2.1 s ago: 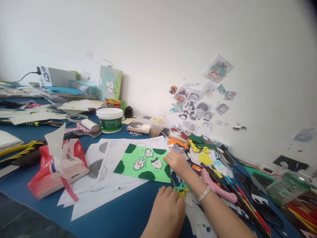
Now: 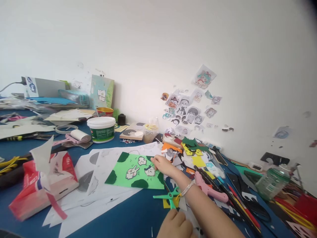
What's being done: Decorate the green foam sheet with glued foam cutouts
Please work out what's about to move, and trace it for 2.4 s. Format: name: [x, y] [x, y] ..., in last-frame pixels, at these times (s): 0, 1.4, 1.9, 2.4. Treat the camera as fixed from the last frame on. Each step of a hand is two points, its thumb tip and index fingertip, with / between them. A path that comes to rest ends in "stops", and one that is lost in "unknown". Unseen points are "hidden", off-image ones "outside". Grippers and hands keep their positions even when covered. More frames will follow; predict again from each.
right hand: [151, 157]/[155, 164] [208, 190]/[203, 200] unknown

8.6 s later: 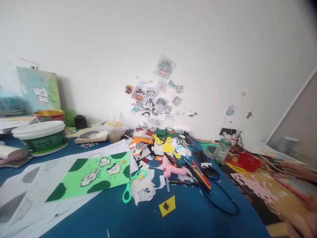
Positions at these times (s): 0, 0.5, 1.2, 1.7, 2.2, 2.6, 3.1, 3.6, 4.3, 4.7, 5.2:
small yellow foam piece: [167, 206] [171, 201] [164, 215] stops
black marker with pink end: [182, 182] [206, 186] [191, 201] [193, 204] [194, 203] stops

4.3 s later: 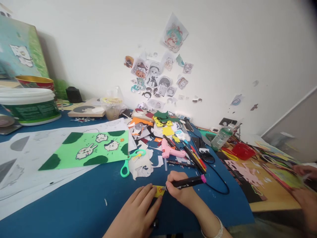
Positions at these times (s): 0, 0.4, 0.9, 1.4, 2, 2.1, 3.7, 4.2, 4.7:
black marker with pink end: [187, 182] [187, 182] [187, 182] [186, 187] [186, 185] [186, 185] [200, 192] [199, 220] [183, 187]
black marker cap: [155, 223] [155, 223] [155, 223] [155, 223] [155, 223] [155, 223] [152, 219] [155, 206] [158, 192]
left hand: [144, 216]/[164, 196] [142, 217]/[164, 197] [143, 217]/[164, 197] [144, 216]/[164, 197] [142, 218]/[164, 197] [144, 218]/[164, 197] [146, 211]/[155, 202] unknown
right hand: [168, 182]/[173, 187] [168, 181]/[174, 186] [169, 182]/[174, 188] [166, 185]/[169, 192] [166, 187]/[169, 194] [167, 185]/[171, 192] [183, 186]/[176, 191] [172, 231]/[163, 232] [172, 189]/[164, 180]

